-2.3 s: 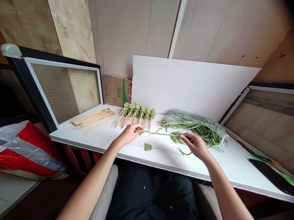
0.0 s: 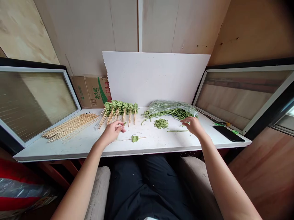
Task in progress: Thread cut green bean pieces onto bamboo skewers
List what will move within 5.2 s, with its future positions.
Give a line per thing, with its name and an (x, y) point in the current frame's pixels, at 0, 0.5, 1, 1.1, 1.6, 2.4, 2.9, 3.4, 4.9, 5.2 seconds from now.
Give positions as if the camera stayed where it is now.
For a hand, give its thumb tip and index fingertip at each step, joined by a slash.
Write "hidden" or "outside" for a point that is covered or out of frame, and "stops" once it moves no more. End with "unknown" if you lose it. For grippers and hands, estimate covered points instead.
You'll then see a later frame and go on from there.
short green bean segment: (122, 125) (137, 130) (139, 131) (141, 134) (140, 138) (137, 139) (135, 142) (137, 143) (140, 136) (139, 138)
left hand: (125, 126)/(124, 125) (136, 124)/(133, 127) (140, 132)/(138, 128) (144, 137)/(144, 132) (146, 137)/(148, 139) (141, 132)/(142, 135) (142, 133)/(142, 135) (143, 136)/(143, 134) (145, 137)/(142, 134) (145, 138)/(146, 135)
right hand: (182, 121)/(180, 122) (144, 139)/(143, 133) (147, 133)/(147, 132) (146, 135)/(145, 134) (146, 136)/(148, 139) (155, 127)/(155, 125) (166, 124)/(165, 123) (170, 126)/(167, 124) (146, 137)/(145, 134) (146, 139)/(144, 137)

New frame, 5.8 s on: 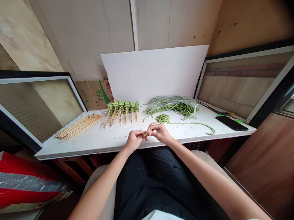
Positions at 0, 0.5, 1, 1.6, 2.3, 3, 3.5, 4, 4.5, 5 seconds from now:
bamboo skewer with bean pieces: hidden hidden hidden hidden hidden hidden (137, 134) (138, 133) (140, 120) (146, 121)
short green bean segment: (144, 134) (141, 134) (145, 134) (141, 134) (142, 132) (146, 135) (157, 124) (160, 119) (159, 117) (161, 115)
left hand: (148, 134)/(150, 135) (146, 132)/(145, 133) (146, 135)/(146, 128) (145, 133)/(147, 134) (146, 130)/(145, 134) (147, 132)/(146, 132) (135, 135)/(134, 133) (122, 137)/(126, 137) (127, 129)/(130, 128) (130, 128)/(133, 129)
right hand: (147, 133)/(147, 134) (155, 126)/(157, 126) (147, 138)/(145, 132) (146, 133)/(146, 134) (152, 126)/(152, 127) (152, 129)/(152, 130) (154, 125)/(155, 126) (159, 120)/(159, 120) (160, 117)/(158, 117) (162, 115)/(158, 116)

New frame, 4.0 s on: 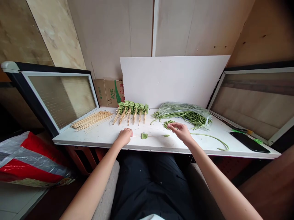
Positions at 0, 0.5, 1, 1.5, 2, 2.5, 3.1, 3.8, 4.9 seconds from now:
bamboo skewer with bean pieces: (144, 136) (148, 123) (154, 125) (153, 125) (153, 126) (153, 125) (154, 126) (152, 125) (155, 124)
small green bean piece: (166, 135) (166, 135) (166, 135) (166, 135) (166, 135) (166, 135) (166, 135) (166, 135) (172, 118)
left hand: (128, 136)/(132, 137) (134, 129)/(137, 129) (138, 129)/(140, 131) stops
right hand: (168, 125)/(167, 126) (169, 123)/(167, 123) (171, 121)/(167, 121) (171, 121)/(167, 122) (171, 121)/(167, 123) (170, 122)/(166, 123) (167, 124)/(164, 126) (167, 129)/(166, 129) (175, 119)/(171, 118)

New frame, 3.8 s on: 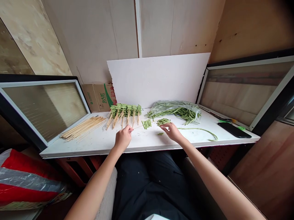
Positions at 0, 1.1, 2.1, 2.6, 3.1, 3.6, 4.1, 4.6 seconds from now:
small green bean piece: (161, 133) (163, 116) (163, 115) (163, 116) (163, 117) (162, 119) (162, 119) hidden
right hand: (160, 127)/(160, 127) (165, 116)/(162, 116) (165, 116)/(163, 116) (165, 117)/(163, 115) (165, 117)/(164, 116) (164, 119)/(163, 118) (163, 119)/(161, 120) (160, 121)/(156, 122)

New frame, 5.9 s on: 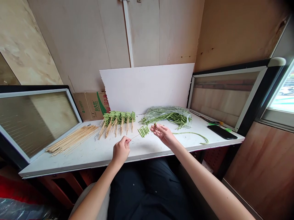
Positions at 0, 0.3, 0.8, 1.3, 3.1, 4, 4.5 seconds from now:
long green bean: (192, 133) (192, 133) (192, 133) (192, 133) (183, 127) (153, 131) (143, 134)
bamboo skewer with bean pieces: (143, 131) (143, 132) (143, 133) (143, 134) (128, 143) stops
small green bean piece: (155, 125) (155, 126) (154, 128) (150, 131) hidden hidden hidden
left hand: (127, 141)/(130, 142) (127, 141)/(130, 142) (126, 143)/(129, 142) (125, 144)/(129, 143) (112, 144)/(114, 147) (143, 145)/(140, 136) (129, 138)/(131, 138)
right hand: (157, 125)/(154, 126) (157, 125)/(154, 126) (155, 127)/(155, 129) (150, 131)/(152, 134) (184, 127)/(182, 128) (149, 135)/(152, 131) (151, 133)/(152, 131)

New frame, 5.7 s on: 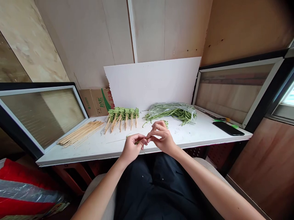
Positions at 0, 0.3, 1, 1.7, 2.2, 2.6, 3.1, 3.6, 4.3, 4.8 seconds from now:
long green bean: (139, 144) (135, 159) (132, 159) (135, 161) (138, 145) (130, 158) (128, 162) (137, 146) stops
left hand: (149, 138)/(148, 140) (147, 137)/(146, 140) (145, 139)/(143, 133) (148, 140)/(146, 138) (147, 141)/(146, 142) (143, 135)/(144, 136) (143, 139)/(147, 135) (147, 141)/(145, 135) (146, 140)/(147, 141) (146, 139)/(146, 139)
right hand: (146, 136)/(145, 138) (149, 136)/(149, 135) (160, 124)/(155, 125) (150, 135)/(149, 135) (145, 140)/(146, 142) (152, 134)/(153, 133) (158, 133)/(159, 132) (146, 142)/(144, 138) (146, 139)/(147, 141) (156, 132)/(157, 132)

